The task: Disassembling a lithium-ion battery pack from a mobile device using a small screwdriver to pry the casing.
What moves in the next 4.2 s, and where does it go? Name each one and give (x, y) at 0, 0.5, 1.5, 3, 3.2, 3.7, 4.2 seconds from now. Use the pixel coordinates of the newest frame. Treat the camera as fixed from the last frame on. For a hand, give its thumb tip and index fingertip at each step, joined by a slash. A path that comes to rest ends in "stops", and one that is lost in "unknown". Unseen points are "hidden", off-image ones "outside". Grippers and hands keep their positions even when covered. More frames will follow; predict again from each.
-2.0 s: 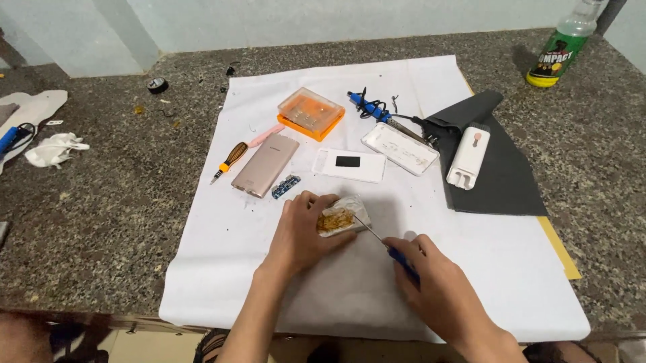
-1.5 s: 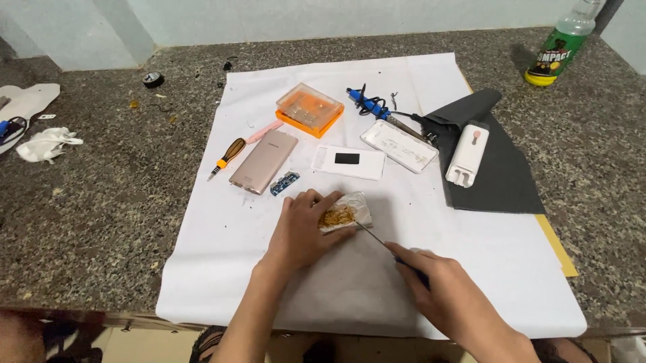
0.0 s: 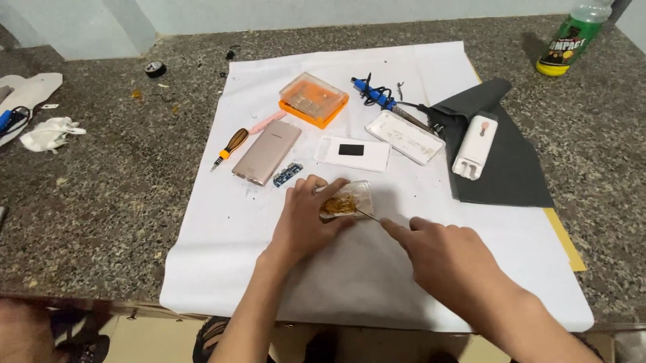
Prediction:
left hand: (353, 216)/(345, 179) (353, 217)/(347, 180) (356, 222)/(343, 184) (334, 197)/(336, 191) (331, 197)/(330, 194) (329, 201)/(329, 198) (269, 177)/(300, 202)
right hand: (430, 256)/(383, 223) (443, 242)/(387, 220) (414, 231)/(396, 222) (418, 232)/(385, 201) (404, 232)/(371, 210) (401, 232)/(370, 213) (394, 231)/(380, 208)

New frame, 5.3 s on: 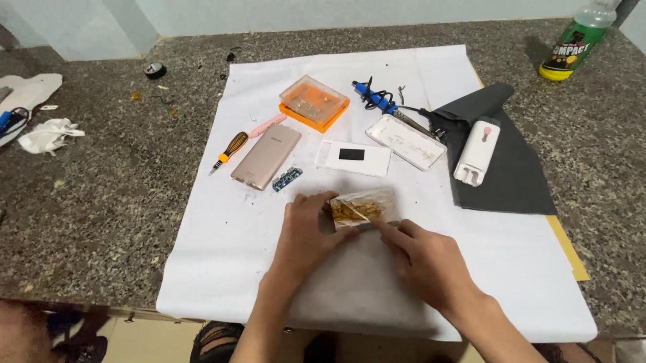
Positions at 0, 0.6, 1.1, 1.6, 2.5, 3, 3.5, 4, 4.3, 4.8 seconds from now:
right hand: (397, 245)/(374, 218) (398, 232)/(378, 222) (399, 232)/(377, 224) (393, 237)/(373, 226) (395, 239)/(373, 227) (395, 242)/(376, 232) (399, 246)/(381, 235) (402, 253)/(371, 228) (408, 266)/(366, 227) (415, 267)/(367, 229)

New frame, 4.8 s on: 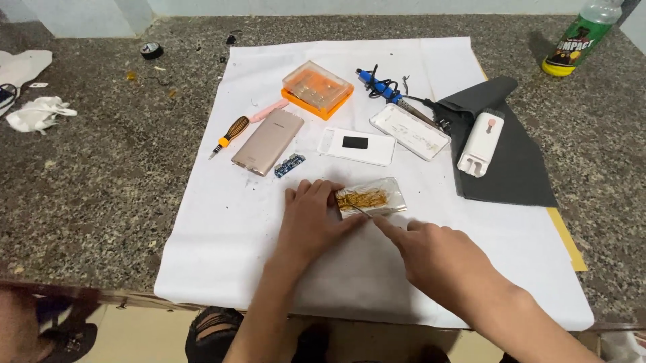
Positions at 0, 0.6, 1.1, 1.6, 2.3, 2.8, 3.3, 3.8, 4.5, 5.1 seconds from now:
right hand: (419, 255)/(370, 217) (421, 250)/(372, 214) (414, 252)/(369, 212) (404, 263)/(368, 210) (415, 263)/(370, 215) (411, 254)/(364, 214) (389, 267)/(364, 213) (404, 256)/(364, 211) (393, 268)/(365, 214) (402, 239)/(372, 210)

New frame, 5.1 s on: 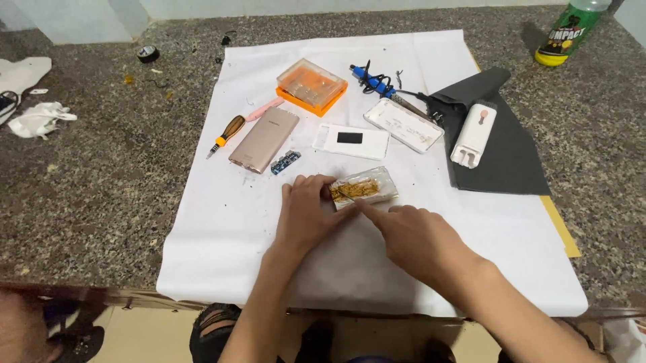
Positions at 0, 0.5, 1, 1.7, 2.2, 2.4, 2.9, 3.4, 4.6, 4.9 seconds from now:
silver battery pack with amber tape: (363, 189) (365, 188) (367, 189) (364, 189) (362, 188) (362, 188) (348, 179) stops
blue-handled screwdriver: (366, 210) (367, 210) (405, 201) (405, 200) (416, 201) (441, 189) (416, 196) (394, 213) stops
left hand: (363, 205)/(334, 180) (363, 206)/(334, 181) (346, 185)/(325, 184) (335, 183)/(333, 185) (301, 163)/(325, 203) (308, 192)/(312, 167) (342, 195)/(329, 178) (344, 193)/(332, 166) (351, 192)/(339, 168) (353, 191)/(340, 167)
right hand: (396, 229)/(367, 203) (386, 229)/(364, 207) (407, 216)/(398, 194) (411, 217)/(399, 194) (418, 218)/(411, 195) (437, 207)/(442, 176) (423, 216)/(420, 194) (401, 231)/(392, 208) (404, 227)/(396, 207) (403, 226)/(393, 205)

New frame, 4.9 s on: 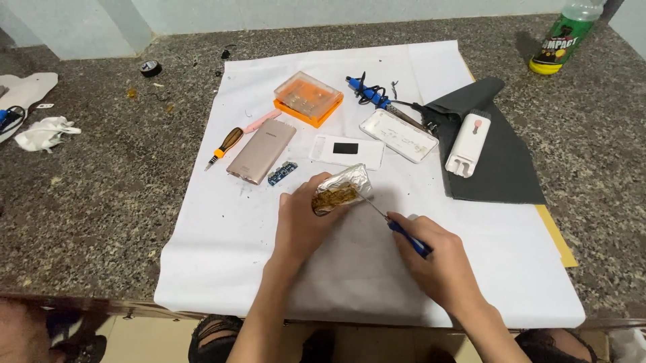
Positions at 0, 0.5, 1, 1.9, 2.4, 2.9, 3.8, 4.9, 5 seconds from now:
blue-handled screwdriver: (390, 221) (390, 221) (390, 220) (387, 223) (389, 223) (387, 224) (387, 224) (381, 231) (384, 230)
right hand: (397, 237)/(388, 216) (399, 237)/(388, 216) (399, 237)/(389, 217) (397, 238)/(385, 216) (400, 239)/(387, 216) (397, 241)/(385, 215) (401, 241)/(384, 217) (388, 246)/(377, 224) (392, 246)/(379, 222)

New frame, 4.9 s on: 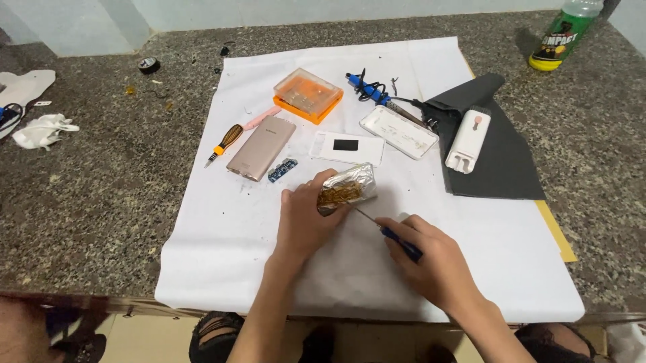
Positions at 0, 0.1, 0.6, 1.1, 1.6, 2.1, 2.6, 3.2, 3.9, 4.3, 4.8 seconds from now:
blue-handled screwdriver: (382, 227) (385, 226) (405, 207) (405, 209) (405, 211) stops
right hand: (389, 242)/(377, 220) (393, 242)/(380, 218) (411, 225)/(404, 205) (411, 227)/(400, 208) (408, 227)/(402, 206) (408, 227)/(399, 209) stops

